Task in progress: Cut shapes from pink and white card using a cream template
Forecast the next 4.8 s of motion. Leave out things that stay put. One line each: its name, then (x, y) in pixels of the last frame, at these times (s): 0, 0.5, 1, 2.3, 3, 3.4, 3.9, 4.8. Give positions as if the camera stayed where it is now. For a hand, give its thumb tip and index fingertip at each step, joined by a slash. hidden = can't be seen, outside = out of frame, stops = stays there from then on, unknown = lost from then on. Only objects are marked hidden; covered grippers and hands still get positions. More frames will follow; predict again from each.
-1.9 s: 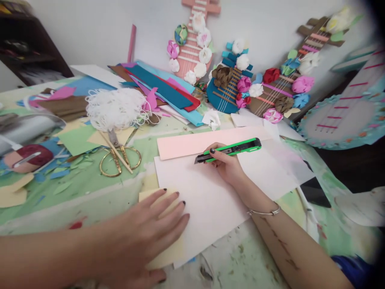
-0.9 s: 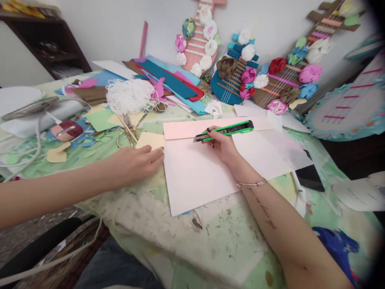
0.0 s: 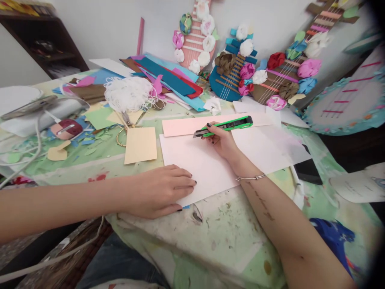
green utility knife: (224, 127) (224, 128) (224, 127) (213, 136) (211, 135) stops
left hand: (168, 205)/(179, 194) (171, 189)/(181, 190) (170, 189)/(184, 192) (174, 201)/(186, 198) (169, 199)/(185, 199) (169, 199)/(187, 199) (170, 191)/(186, 188) (167, 190)/(186, 191)
right hand: (192, 123)/(195, 127) (192, 124)/(195, 128) (192, 123)/(194, 127) (183, 122)/(185, 131) (181, 124)/(182, 132) stops

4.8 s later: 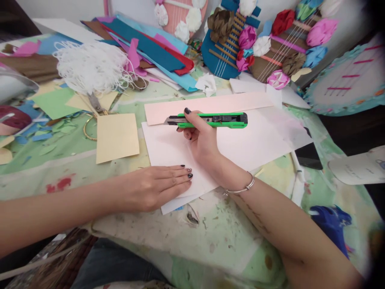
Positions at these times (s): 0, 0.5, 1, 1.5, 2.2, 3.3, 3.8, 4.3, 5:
left hand: (157, 191)/(181, 189) (157, 191)/(177, 187) (155, 190)/(176, 187) (161, 188)/(177, 179) (164, 178)/(178, 173) (158, 182)/(177, 177) (157, 171)/(176, 165) (153, 170)/(176, 165) (151, 169)/(171, 166)

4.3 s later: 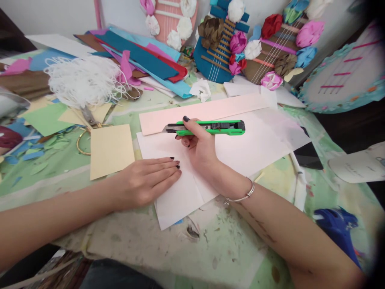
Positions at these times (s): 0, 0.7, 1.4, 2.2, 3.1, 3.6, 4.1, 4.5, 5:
small pale pink paper square: (174, 192) (174, 192) (174, 192) (172, 187) (169, 185) (170, 186) (169, 185) (169, 186) (168, 183)
left hand: (149, 183)/(173, 176) (148, 182)/(168, 177) (148, 182)/(169, 177) (154, 176)/(173, 169) (150, 175)/(172, 169) (151, 177)/(171, 169) (149, 175)/(172, 169) (148, 175)/(170, 168) (151, 168)/(168, 160)

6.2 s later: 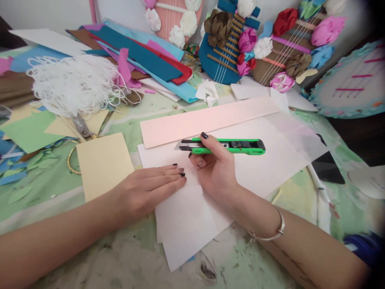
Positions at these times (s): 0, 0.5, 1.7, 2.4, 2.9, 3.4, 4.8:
green utility knife: (221, 146) (221, 146) (216, 160) (213, 163) (229, 155) (230, 131) (228, 134)
left hand: (153, 194)/(176, 179) (151, 192)/(175, 179) (159, 203)/(180, 191) (157, 202)/(175, 194) (157, 202)/(178, 194) (162, 202)/(177, 196) (161, 202)/(177, 199)
right hand: (187, 133)/(192, 145) (186, 133)/(191, 145) (171, 155)/(165, 149) (168, 158)/(164, 152) (176, 143)/(177, 139) (185, 151)/(183, 149) (186, 158)/(184, 152)

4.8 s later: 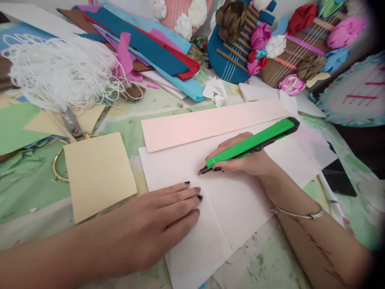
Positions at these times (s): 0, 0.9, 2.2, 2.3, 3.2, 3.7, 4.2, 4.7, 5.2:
green utility knife: (250, 144) (251, 144) (256, 151) (245, 165) (236, 176) (256, 171) (250, 176) stops
small pale pink paper square: (195, 241) (195, 243) (195, 241) (194, 239) (191, 236) (191, 239) (192, 232) (189, 232) (187, 229)
left hand: (170, 223)/(186, 215) (172, 225)/(187, 215) (172, 229)/(190, 215) (169, 229)/(190, 216) (164, 223)/(185, 221) (168, 230)/(186, 219) (174, 218)/(190, 206) (178, 232)/(200, 207) (167, 216)/(185, 208)
right hand: (198, 167)/(194, 160) (198, 166)/(195, 161) (209, 147)/(184, 126) (190, 166)/(172, 146) (181, 172)/(176, 170) (189, 162)/(182, 153) (186, 161)/(180, 155) (186, 164)/(179, 155) (185, 166)/(177, 156)

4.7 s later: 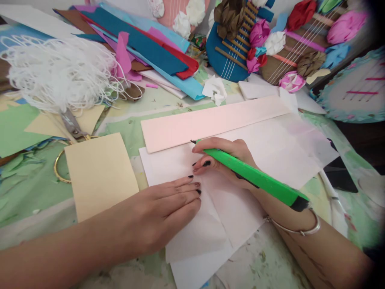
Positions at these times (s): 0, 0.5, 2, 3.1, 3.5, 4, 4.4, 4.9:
green utility knife: (250, 173) (250, 175) (253, 163) (247, 160) (241, 175) (242, 174) (235, 180) (226, 187)
small pale pink paper square: (192, 230) (190, 228) (180, 194) (173, 151) (173, 151) (171, 150) (171, 150) (174, 161)
left hand: (181, 230)/(202, 206) (169, 215)/(187, 207) (168, 182)/(182, 165) (158, 145)/(162, 138) (160, 142)/(167, 141) (161, 176)/(158, 170) (156, 173)/(160, 163) (159, 170)/(163, 164)
right hand: (187, 163)/(180, 154) (186, 165)/(178, 155) (192, 155)/(183, 147) (189, 156)/(185, 139) (176, 170)/(185, 148) (175, 168)/(188, 146) unknown

